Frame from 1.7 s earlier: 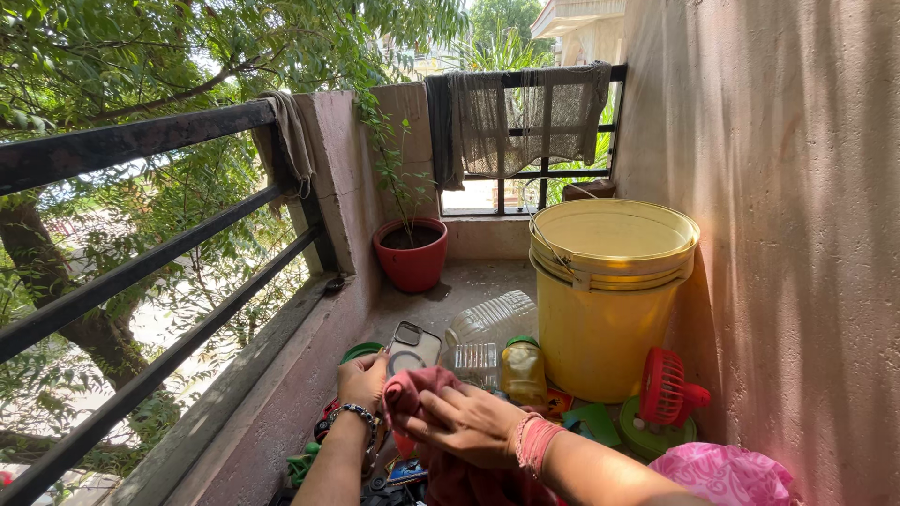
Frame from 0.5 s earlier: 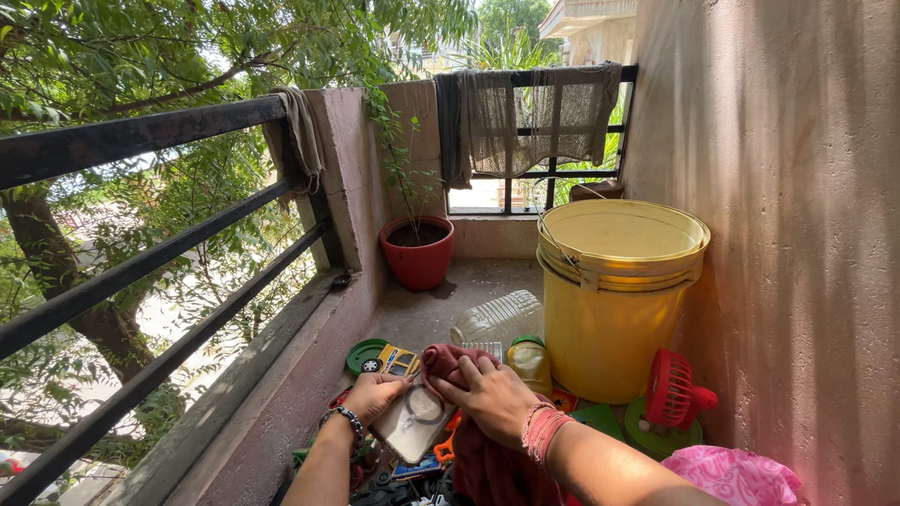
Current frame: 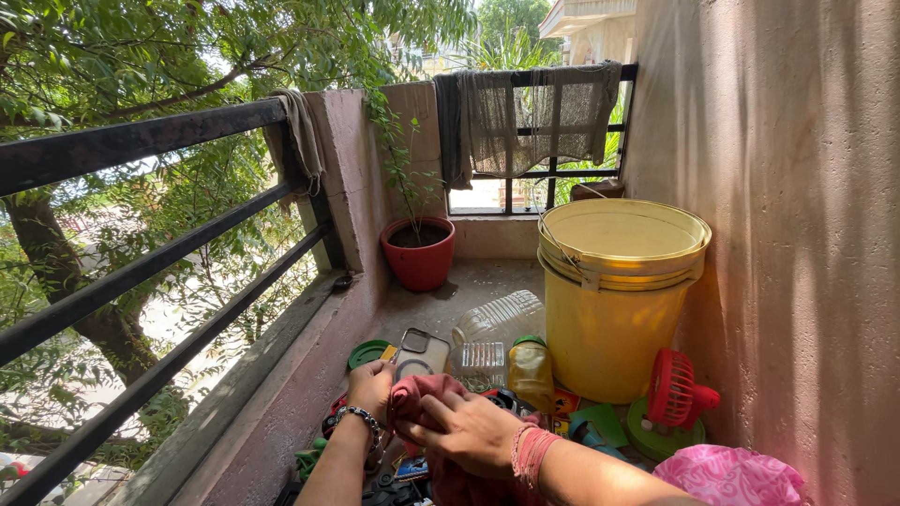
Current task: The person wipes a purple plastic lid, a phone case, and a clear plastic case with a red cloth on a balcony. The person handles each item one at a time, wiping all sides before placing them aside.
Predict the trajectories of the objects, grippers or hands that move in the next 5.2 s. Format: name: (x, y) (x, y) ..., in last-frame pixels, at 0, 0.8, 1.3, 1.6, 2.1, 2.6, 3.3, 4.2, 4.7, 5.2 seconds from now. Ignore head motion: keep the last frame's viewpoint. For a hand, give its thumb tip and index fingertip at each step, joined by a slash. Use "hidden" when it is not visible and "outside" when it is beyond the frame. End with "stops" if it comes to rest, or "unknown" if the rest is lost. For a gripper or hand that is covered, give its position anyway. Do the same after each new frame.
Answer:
black-rimmed phone case with ring: (415, 370) (415, 368) (433, 373) (429, 357) (419, 367) (425, 404) (402, 369) (373, 352) (404, 371) (516, 285)
red cloth: (457, 457) (456, 457) (492, 446) (473, 443) (463, 450) (486, 443) (449, 479) (490, 474) (514, 470) (514, 470)
left hand: (393, 363)/(399, 375) (394, 360)/(404, 371) (410, 351)/(423, 358) (404, 345)/(412, 357) (403, 324)/(442, 348) (425, 347)/(460, 365) (382, 334)/(421, 349) (371, 337)/(354, 340) (365, 342)/(392, 346) (375, 336)/(423, 360)
right hand: (436, 440)/(398, 427) (439, 443)/(404, 424) (492, 393)/(483, 340) (466, 380)/(455, 334) (451, 412)/(415, 377) (458, 389)/(434, 346) (438, 462)/(406, 415) (472, 430)/(445, 388) (440, 407)/(423, 362) (554, 305)/(529, 284)

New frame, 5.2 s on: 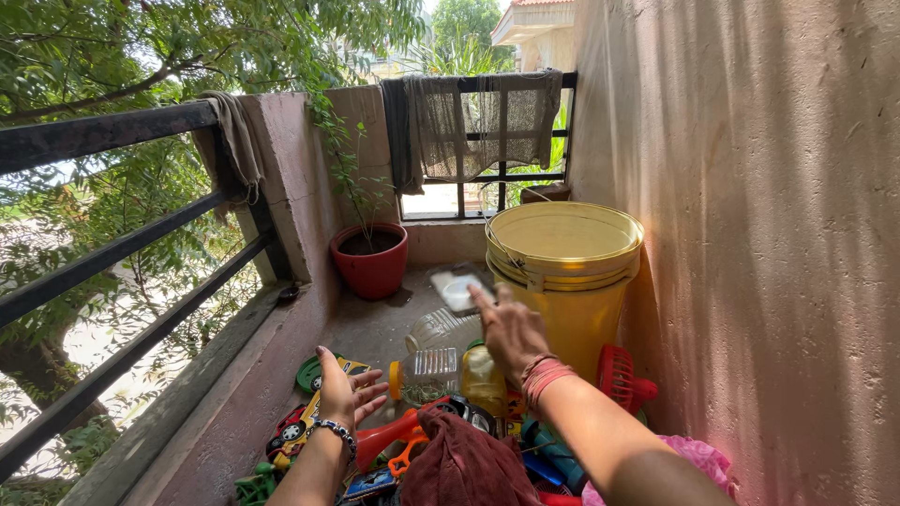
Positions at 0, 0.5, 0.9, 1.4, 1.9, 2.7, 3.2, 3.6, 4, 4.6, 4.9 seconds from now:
black-rimmed phone case with ring: (461, 290) (552, 256) (591, 257) (590, 256) hidden hidden hidden hidden hidden hidden hidden
left hand: (319, 349)/(372, 371) (322, 343)/(366, 363) (326, 343)/(358, 356) (327, 342)/(341, 348) (320, 332)/(381, 355) (320, 334)/(334, 343) (310, 349)/(323, 357) (314, 358)/(323, 365) (317, 373)/(326, 380) (300, 466)/(279, 463) (275, 499)/(250, 498)
right hand: (498, 308)/(474, 289) (564, 280)/(572, 258) (583, 269)/(591, 258) (600, 263)/(611, 260) (579, 244)/(573, 243) (498, 295)/(495, 294) (425, 393)/(421, 376) (403, 433)/(395, 413) (402, 454)/(395, 431) (372, 487)/(358, 472) (366, 497)/(347, 486)

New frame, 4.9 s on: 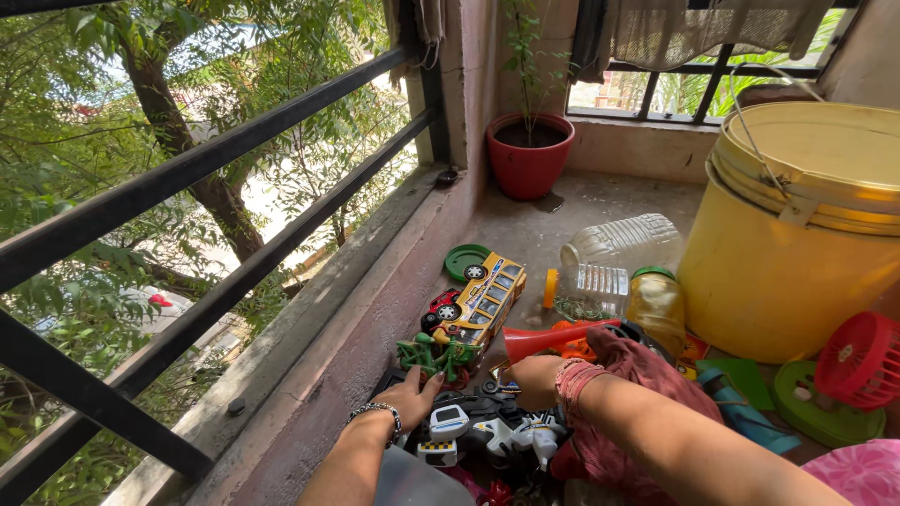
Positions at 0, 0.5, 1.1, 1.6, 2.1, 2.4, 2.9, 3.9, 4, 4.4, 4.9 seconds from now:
left hand: (441, 377)/(413, 366) (430, 449)/(412, 406) outside/(428, 415) (404, 495)/(432, 421) (423, 497)/(415, 452) (421, 418)/(411, 396) (487, 397)/(445, 352) (539, 412)/(517, 372) (536, 412)/(518, 380) (545, 418)/(533, 382) (517, 504)/(551, 449)
right hand: (525, 402)/(503, 384) (515, 414)/(493, 399) (477, 453)/(435, 414) (534, 463)/(492, 425) (541, 443)/(520, 423) (538, 430)/(531, 419) (521, 431)/(514, 402) (576, 400)/(565, 368) (581, 396)/(568, 364) (592, 392)/(579, 360) (597, 386)/(589, 361)

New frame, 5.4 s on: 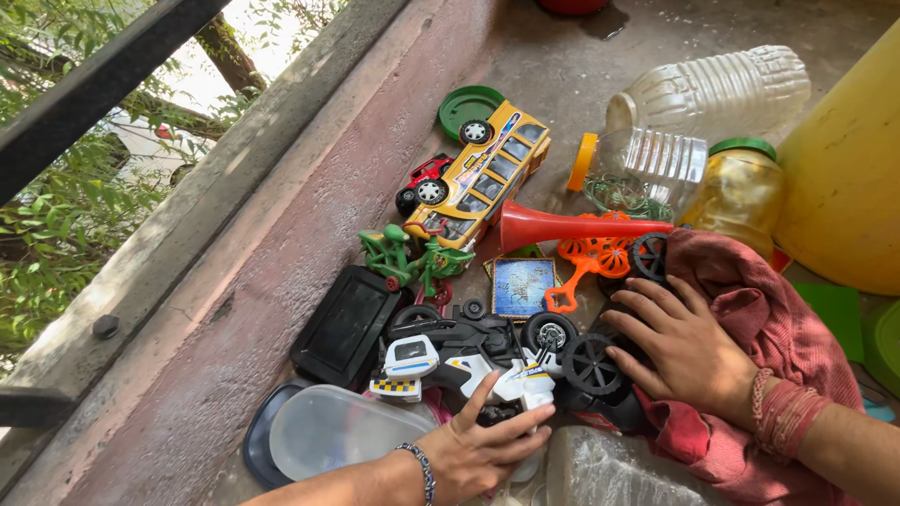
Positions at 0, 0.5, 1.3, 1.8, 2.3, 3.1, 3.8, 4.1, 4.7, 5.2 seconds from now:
red cloth: (748, 363) (748, 363) (748, 363) (748, 363) (733, 403) (679, 339) (667, 373) (666, 365) (663, 377) (668, 392)
clear plastic case: (479, 496) (487, 493) (502, 384) (492, 337) (518, 324) (563, 236) (563, 249) (600, 244) (573, 264) (567, 275)
small red toy with pink ribbon: hidden hidden (500, 437) (537, 421) outside stops
left hand: (498, 479)/(514, 457) (503, 465)/(499, 461) (513, 339)/(522, 318) (484, 278)/(496, 267) (480, 244)/(495, 232) (513, 182)/(552, 199) (507, 190)/(558, 200) (529, 197)/(589, 215) (535, 203)/(592, 217) (517, 210)/(566, 223)
right hand: (612, 353)/(608, 313) (614, 362)/(611, 322) (610, 361)/(608, 321) (615, 361)/(606, 319) (719, 331)/(711, 267) (673, 244)/(707, 167) (642, 298)/(620, 235) (577, 331)/(558, 257) (599, 347)/(589, 267) (643, 343)/(631, 279)

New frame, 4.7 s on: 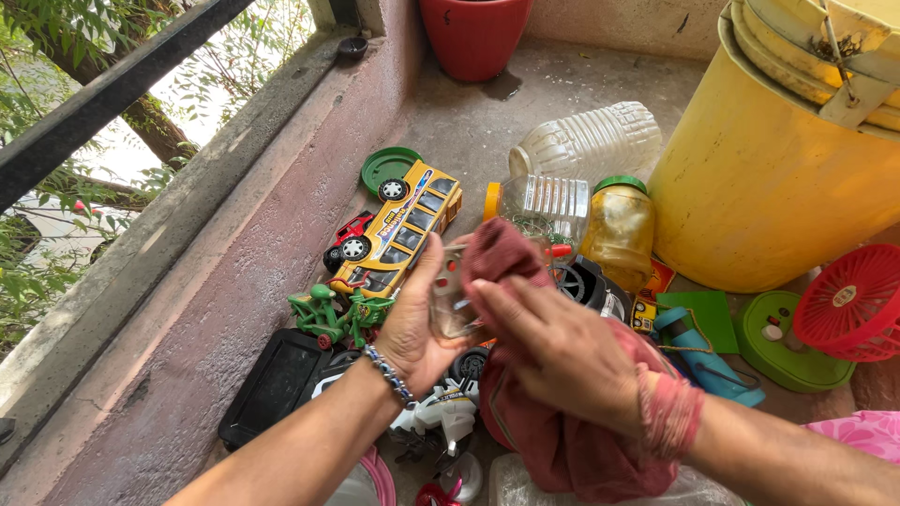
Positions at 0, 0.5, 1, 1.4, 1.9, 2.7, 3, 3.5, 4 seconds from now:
red cloth: (562, 379) (575, 395) (555, 403) (586, 406) (556, 398) (549, 382) (531, 382) (540, 407) (529, 478)
clear plastic case: (475, 288) (471, 299) (496, 296) (485, 303) (481, 290) (449, 270) (458, 271) (448, 297) (413, 355)
left hand: (428, 237)/(484, 245) (413, 244)/(462, 252) (435, 249)/(479, 261) (428, 243)/(476, 255) (424, 242)/(467, 258) (393, 229)/(437, 235) (391, 235)/(438, 239) (386, 247)/(436, 253) (337, 282)/(409, 291)
right hand: (501, 358)/(480, 287) (544, 352)/(523, 296) (482, 424)/(450, 352) (548, 361)/(522, 321) (503, 367)/(480, 329) (492, 318)/(480, 286) (469, 346)/(449, 305) (499, 347)/(486, 306) (482, 411)/(468, 361)

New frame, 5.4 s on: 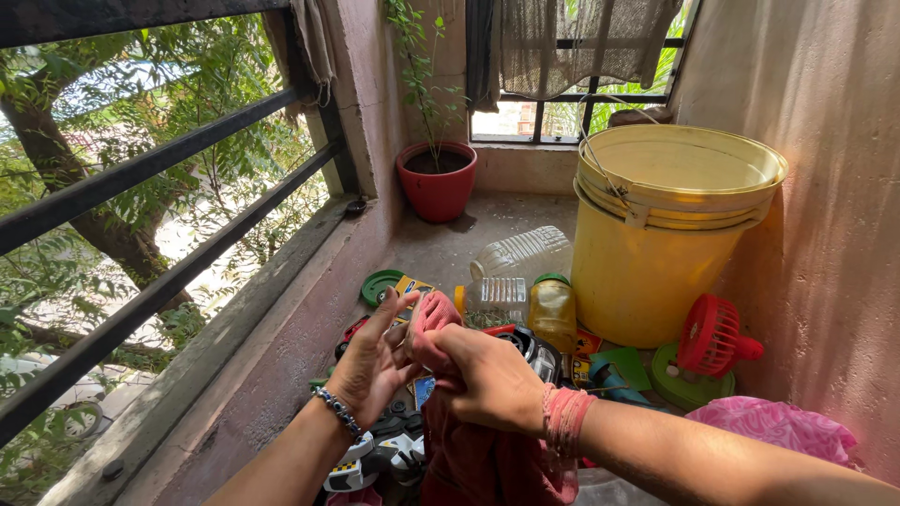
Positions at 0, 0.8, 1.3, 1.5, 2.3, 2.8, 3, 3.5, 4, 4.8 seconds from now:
red cloth: (478, 429) (450, 403) (451, 407) (453, 410) (461, 391) (461, 390) (464, 384) (465, 333) (484, 324) (455, 329)
clear plastic case: (412, 337) (416, 310) (408, 306) (411, 315) (408, 356) (408, 367) (408, 352) (388, 258) (421, 244) (405, 206)
left hand: (385, 289)/(419, 297) (404, 280)/(455, 290) (383, 271)/(440, 279) (390, 265)/(438, 300) (403, 279)/(452, 303) (403, 285)/(446, 305) (403, 275)/(455, 295) (379, 191)/(427, 211) (403, 175)/(457, 189) (387, 157)/(441, 176)
right hand: (444, 391)/(434, 356) (426, 308)/(420, 291) (420, 335)/(406, 306) (429, 344)/(412, 315) (432, 337)/(415, 311) (434, 345)/(415, 321) (432, 336)/(415, 313) (413, 242)/(397, 227) (441, 207)/(424, 181) (421, 195)/(412, 168)

